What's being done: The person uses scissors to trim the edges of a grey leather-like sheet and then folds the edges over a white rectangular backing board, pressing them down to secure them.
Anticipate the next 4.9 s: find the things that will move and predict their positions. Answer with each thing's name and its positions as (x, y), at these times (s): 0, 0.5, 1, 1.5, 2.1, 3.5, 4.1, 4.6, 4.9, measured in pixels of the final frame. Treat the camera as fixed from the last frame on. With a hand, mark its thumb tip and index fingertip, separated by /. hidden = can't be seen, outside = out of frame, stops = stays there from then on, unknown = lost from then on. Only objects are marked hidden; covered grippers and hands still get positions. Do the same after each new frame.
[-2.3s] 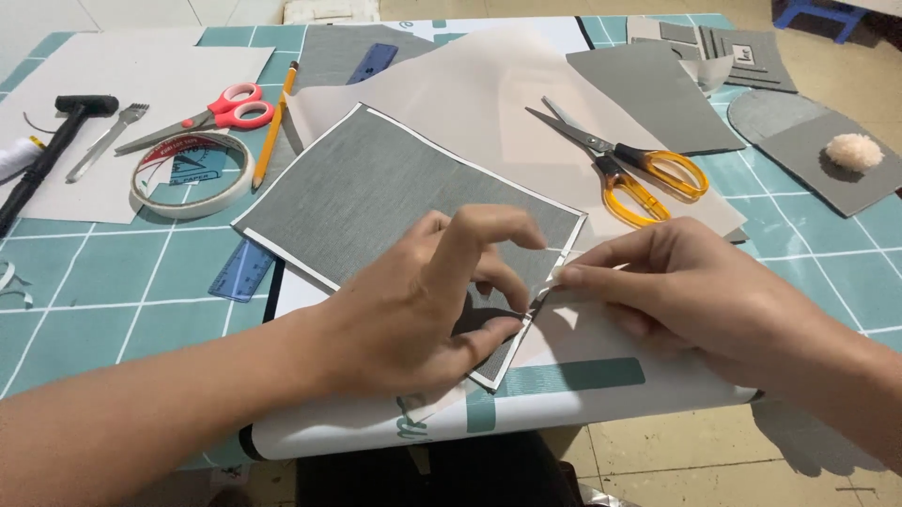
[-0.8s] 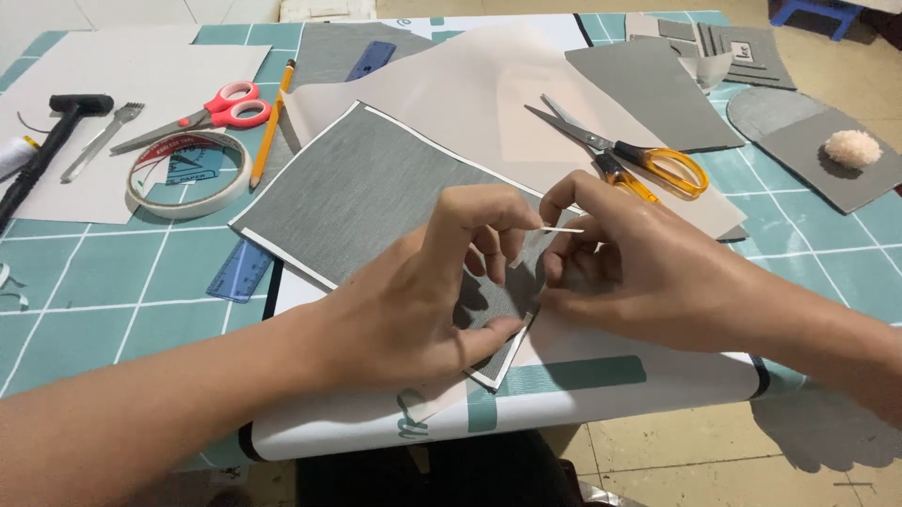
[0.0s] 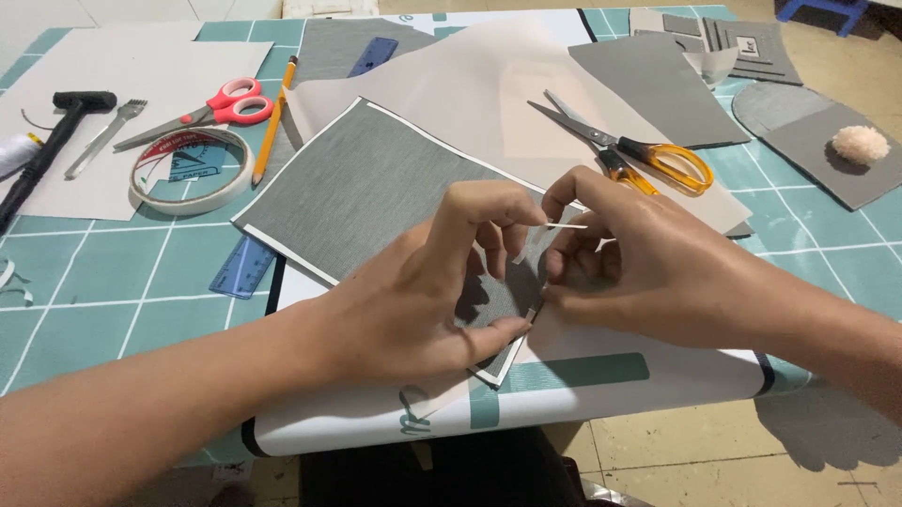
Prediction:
right hand: (551, 303)/(549, 244) (549, 295)/(550, 245) (548, 290)/(557, 244) (552, 290)/(556, 246) (550, 293)/(561, 246) (534, 289)/(544, 318) (537, 292)/(540, 317) (540, 299)/(544, 315) (547, 311)/(543, 308)

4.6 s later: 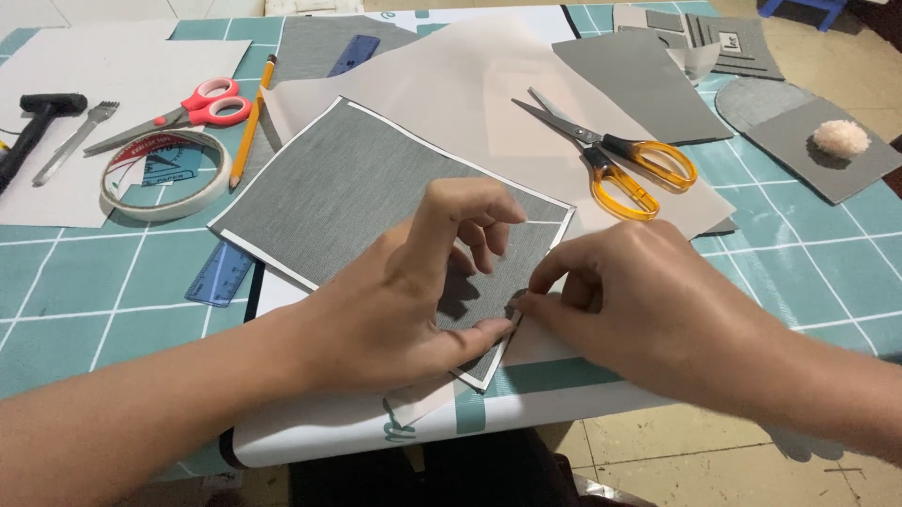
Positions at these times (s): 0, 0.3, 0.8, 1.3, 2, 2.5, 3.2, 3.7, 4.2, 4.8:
grey sheet with white taped edges: (386, 220) (385, 220) (384, 220) (387, 223) (397, 220) (394, 220) (396, 222) (411, 231) (381, 227) (393, 226)
short white tape strip: (543, 221) (541, 221) (536, 210) (593, 232) (584, 245) (582, 243) (591, 295) (537, 227) (484, 160) (446, 96)
left hand: (506, 328)/(507, 221) (504, 329)/(507, 221) (506, 328)/(501, 210) (511, 305)/(555, 229) (515, 313)/(545, 241) (523, 307)/(544, 237) (493, 329)/(547, 278) (460, 260)/(434, 193) (471, 258)/(458, 172) (435, 202)/(422, 107)
right hand: (526, 302)/(531, 318) (534, 314)/(530, 311) (530, 318)/(522, 276) (554, 266)/(553, 282) (527, 290)/(541, 292) (535, 289)/(537, 292) (543, 278)/(538, 291) (560, 322)/(525, 296) (565, 358)/(507, 298) (531, 256)/(549, 178)

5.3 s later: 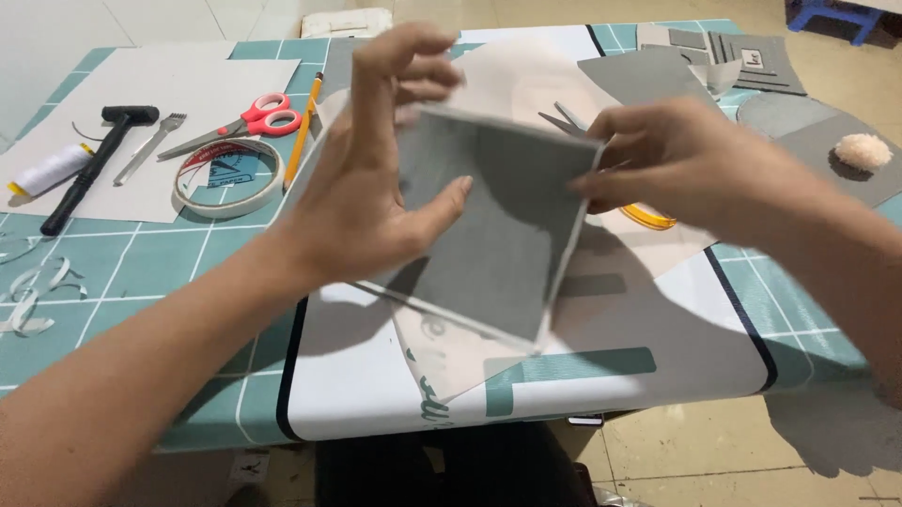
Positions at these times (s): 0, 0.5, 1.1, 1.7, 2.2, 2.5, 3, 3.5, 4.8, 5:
grey sheet with white taped edges: (458, 211) (502, 219) (481, 192) (475, 186) (468, 188) stops
short white tape strip: hidden hidden hidden (474, 304) (484, 267) (485, 267) (482, 259) (485, 305) stops
left hand: (463, 183)/(435, 47) (417, 198)/(390, 12) (446, 207)/(454, 140) (452, 316)/(455, 309) (464, 329)/(466, 265) (471, 338)/(470, 265) (470, 331)/(466, 257) (463, 332)/(465, 241) stops
right hand: (575, 188)/(579, 188) (533, 60)/(523, 53) (490, 330)/(474, 327) (492, 324)/(480, 329) (509, 300)/(501, 312) (515, 301)/(511, 312) (516, 305)/(503, 317) (519, 361)/(465, 349) (526, 387)/(466, 350) (520, 388)/(470, 353)

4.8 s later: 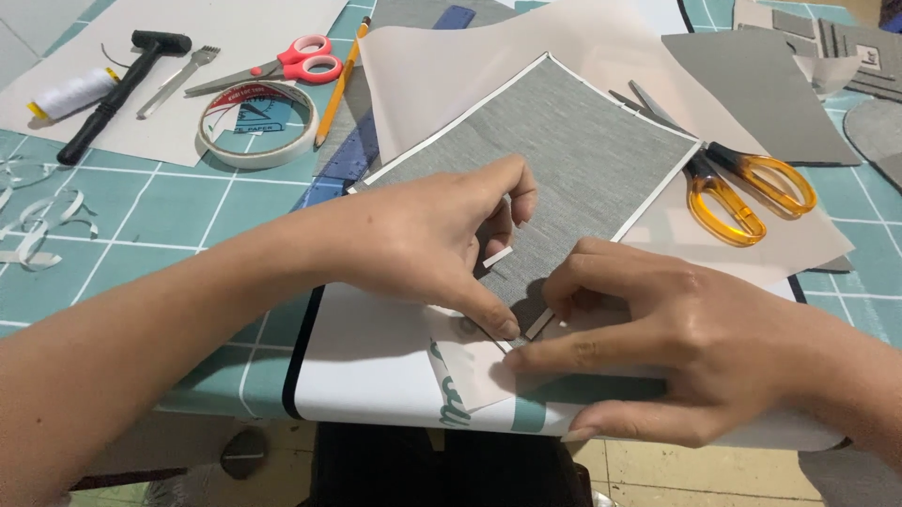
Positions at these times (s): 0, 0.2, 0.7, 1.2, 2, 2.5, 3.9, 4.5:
right hand: (579, 429)/(508, 367) (570, 427)/(511, 371) (564, 443)/(507, 363) (567, 441)/(513, 374) (580, 434)/(510, 373) (564, 409)/(507, 376) (523, 353)/(496, 350) (517, 361)/(494, 353)

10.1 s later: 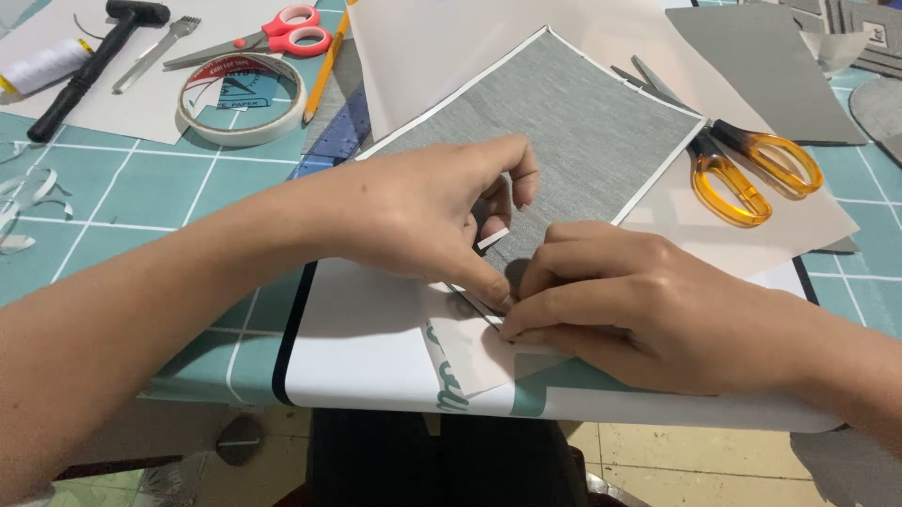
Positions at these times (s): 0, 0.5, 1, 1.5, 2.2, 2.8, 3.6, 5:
left hand: (508, 312)/(518, 216) (506, 315)/(519, 217) (511, 325)/(519, 215) (516, 343)/(540, 206) (498, 328)/(535, 207) stops
right hand: (534, 336)/(495, 333) (526, 339)/(490, 333) (524, 323)/(496, 326) (532, 300)/(514, 304) (519, 342)/(522, 336) (525, 327)/(516, 318) (550, 341)/(542, 328) (536, 318)/(567, 307)

